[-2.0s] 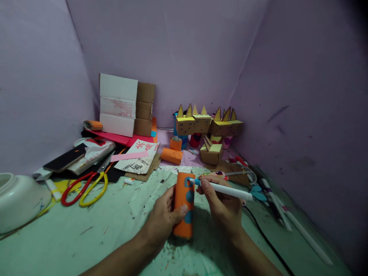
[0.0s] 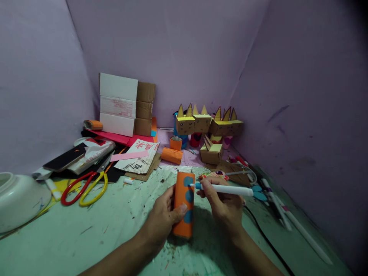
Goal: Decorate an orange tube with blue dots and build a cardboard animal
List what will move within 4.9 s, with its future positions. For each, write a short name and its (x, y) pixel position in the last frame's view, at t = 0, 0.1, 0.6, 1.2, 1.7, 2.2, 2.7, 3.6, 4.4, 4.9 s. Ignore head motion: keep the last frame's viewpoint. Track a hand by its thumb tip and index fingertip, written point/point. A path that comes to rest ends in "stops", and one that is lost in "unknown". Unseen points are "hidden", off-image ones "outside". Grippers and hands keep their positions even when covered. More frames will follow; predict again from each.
white and blue marker: (223, 189) (224, 188) (222, 189) (223, 188) (225, 187) (223, 188) (221, 190) (226, 187) (228, 187) (233, 184)
left hand: (191, 205)/(189, 181) (192, 204)/(188, 181) (191, 204)/(188, 182) (192, 204)/(188, 181) (192, 205)/(188, 180) (194, 205)/(190, 179) (193, 205)/(191, 180) (193, 205)/(189, 181) (191, 201)/(189, 185) (185, 196)/(183, 185)
right hand: (203, 181)/(199, 186) (203, 180)/(201, 184) (201, 181)/(199, 181) (202, 182)/(200, 187) (205, 178)/(203, 181) (203, 180)/(200, 182) (200, 182)/(197, 187) (206, 178)/(203, 182) (207, 178)/(205, 182) (215, 172)/(210, 172)

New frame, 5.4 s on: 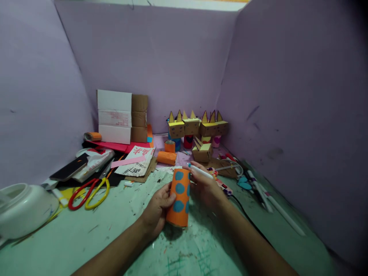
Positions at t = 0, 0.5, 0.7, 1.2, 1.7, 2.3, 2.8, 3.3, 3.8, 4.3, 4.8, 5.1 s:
orange tube with blue dots: (179, 197) (186, 189) (185, 189) (177, 181) (179, 186) (177, 186) (174, 186) (148, 170) (153, 183) (142, 179) (142, 184) (139, 185)
white and blue marker: (200, 171) (205, 170) (205, 171) (200, 173) (200, 178) (198, 183) (191, 183) (186, 195) (178, 202) stops
left hand: (182, 194)/(183, 183) (191, 216)/(187, 186) (194, 218)/(188, 190) (181, 202)/(180, 187) (189, 209)/(184, 194) (184, 209)/(180, 194) (183, 203)/(177, 184) (154, 181)/(148, 172) (141, 193)/(146, 178) (131, 189)/(135, 174) (119, 178)/(124, 168) (102, 173)/(104, 168)
right hand: (191, 169)/(191, 163) (195, 167)/(198, 162) (193, 168)/(198, 161) (190, 172)/(191, 164) (181, 180)/(185, 170) (179, 195)/(181, 171) (178, 193)/(180, 170) (194, 212)/(175, 189) (187, 211)/(173, 197) unknown

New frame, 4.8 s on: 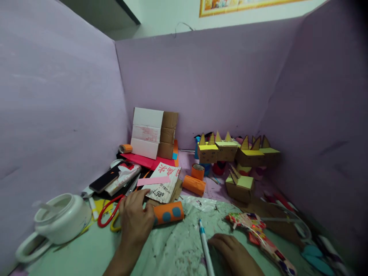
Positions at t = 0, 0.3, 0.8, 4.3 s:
orange tube with blue dots: (166, 213) (162, 214) (162, 214) (145, 188)
left hand: (144, 203)/(149, 191) (130, 192)/(132, 186) (132, 192)/(134, 189) (142, 195)/(141, 182)
right hand: (224, 260)/(204, 243) (225, 255)/(206, 244) (227, 261)/(204, 245) (209, 193)/(205, 186)

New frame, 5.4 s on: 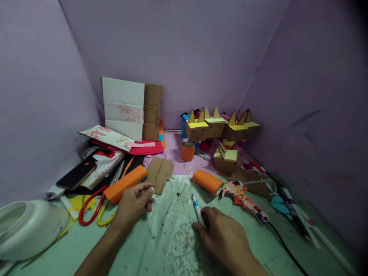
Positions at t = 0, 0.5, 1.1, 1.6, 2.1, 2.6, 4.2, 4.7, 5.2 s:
white and blue marker: (199, 214) (185, 220) (183, 224) (178, 211) (87, 226) (60, 237) (74, 202) hidden hidden
small white marker cap: (152, 189) (165, 202) (167, 208) (164, 199) hidden hidden hidden hidden hidden
left hand: (156, 190)/(155, 188) (168, 196)/(165, 194) (177, 204)/(174, 211) (166, 195)/(173, 199) (162, 189)/(175, 197) (163, 189)/(173, 199) unknown
right hand: (201, 220)/(202, 218) (194, 232)/(183, 219) (188, 223)/(182, 235) (185, 210)/(186, 226) (90, 237)/(81, 225) (70, 247)/(61, 232) (85, 199)/(92, 197) (75, 206)/(77, 209) (191, 174)/(190, 176)

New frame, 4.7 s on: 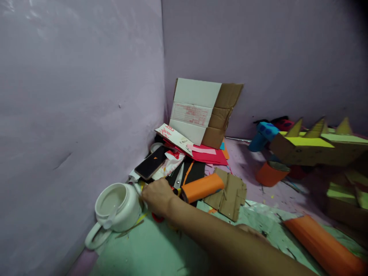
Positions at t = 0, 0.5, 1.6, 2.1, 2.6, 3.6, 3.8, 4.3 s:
shorter orange tube: (322, 245) (322, 245) (305, 257) (298, 254) (293, 247) (288, 236) (328, 256) (328, 256)
right hand: (149, 195)/(148, 198) (319, 220)/(309, 221) outside/(317, 251) outside/(302, 247) outside/(334, 250) outside outside outside

